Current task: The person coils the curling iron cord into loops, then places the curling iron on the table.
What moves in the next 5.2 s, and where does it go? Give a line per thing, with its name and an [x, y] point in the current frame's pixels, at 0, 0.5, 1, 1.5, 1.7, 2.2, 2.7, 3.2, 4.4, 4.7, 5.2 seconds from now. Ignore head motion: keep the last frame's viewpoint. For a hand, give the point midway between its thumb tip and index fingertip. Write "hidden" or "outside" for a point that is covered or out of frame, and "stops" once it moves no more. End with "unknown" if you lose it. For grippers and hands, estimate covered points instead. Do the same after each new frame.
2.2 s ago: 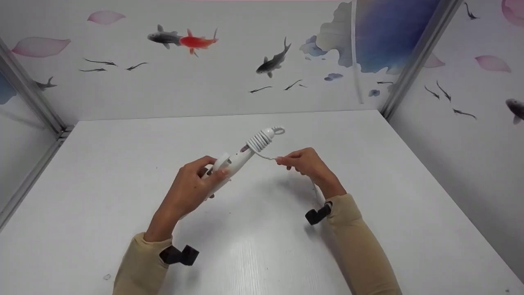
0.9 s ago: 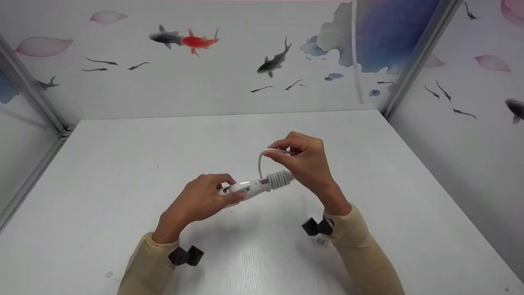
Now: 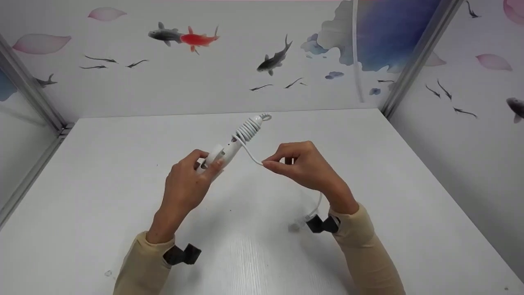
white curling iron with cord: [230, 151] [241, 156] [255, 180] [261, 199] [260, 200] [249, 176] [236, 160] [236, 155] [256, 197] [260, 202] [247, 182]
left hand: [223, 161] [234, 167] [246, 187] [252, 204] [253, 204] [243, 182] [232, 167] [232, 165] [251, 200] [254, 206] [243, 186]
right hand: [269, 167] [273, 170] [281, 167] [278, 180] [275, 181] [268, 167] [262, 169] [275, 174] [275, 176] [271, 180] [266, 172]

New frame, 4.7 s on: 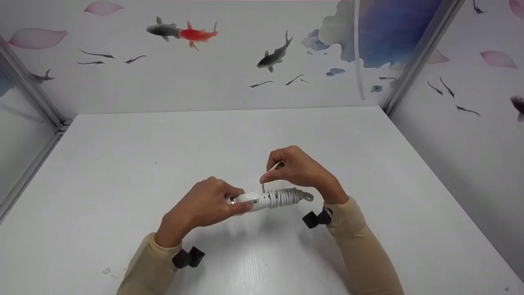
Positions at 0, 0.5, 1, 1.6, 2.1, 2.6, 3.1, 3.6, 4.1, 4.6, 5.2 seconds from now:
white curling iron with cord: [259, 201] [246, 180] [239, 165] [234, 155] [239, 156] [246, 163] [253, 197] [249, 204] [247, 205] [241, 191] [229, 163]
left hand: [253, 204] [242, 184] [235, 172] [229, 162] [235, 164] [241, 169] [247, 200] [242, 207] [242, 207] [238, 195] [226, 169]
right hand: [270, 179] [265, 170] [262, 165] [265, 177] [276, 183] [278, 178] [277, 188] [272, 186] [261, 186] [255, 178] [251, 177]

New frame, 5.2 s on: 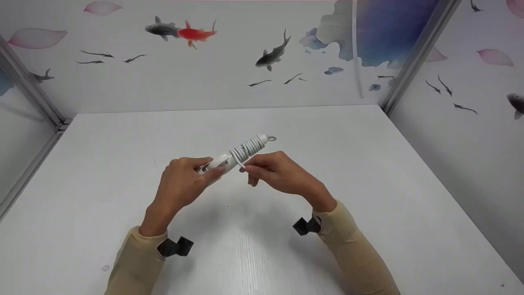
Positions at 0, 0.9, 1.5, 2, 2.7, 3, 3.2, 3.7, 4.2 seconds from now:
white curling iron with cord: [227, 161] [245, 194] [254, 203] [249, 196] [243, 188] [241, 188] [240, 184] [236, 180] [237, 180]
left hand: [224, 166] [241, 195] [251, 205] [248, 202] [241, 190] [237, 189] [235, 185] [235, 181] [232, 178]
right hand: [249, 175] [260, 184] [259, 189] [256, 173] [255, 170] [253, 170] [253, 166] [253, 163] [257, 163]

